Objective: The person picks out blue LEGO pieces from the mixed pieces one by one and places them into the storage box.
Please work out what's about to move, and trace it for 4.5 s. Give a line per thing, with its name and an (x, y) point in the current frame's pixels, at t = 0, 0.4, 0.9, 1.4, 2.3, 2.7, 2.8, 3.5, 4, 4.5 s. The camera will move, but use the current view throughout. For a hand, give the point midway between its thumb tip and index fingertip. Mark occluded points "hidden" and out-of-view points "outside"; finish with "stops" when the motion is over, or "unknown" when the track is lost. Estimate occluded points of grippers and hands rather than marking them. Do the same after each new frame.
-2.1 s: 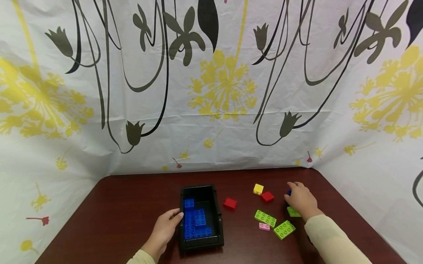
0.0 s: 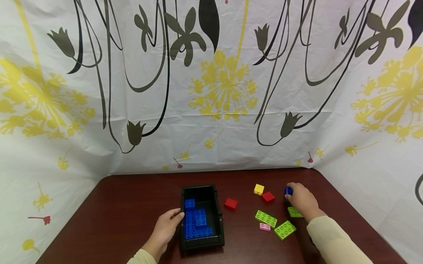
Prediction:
small blue LEGO brick: (289, 191) (284, 185) (270, 182) (255, 183) (225, 191) (212, 196) (209, 196) (201, 197) (198, 199) (197, 200)
right hand: (291, 191) (285, 186) (271, 182) (256, 183) (226, 192) (214, 196) (211, 197) (203, 197) (200, 199) (200, 200)

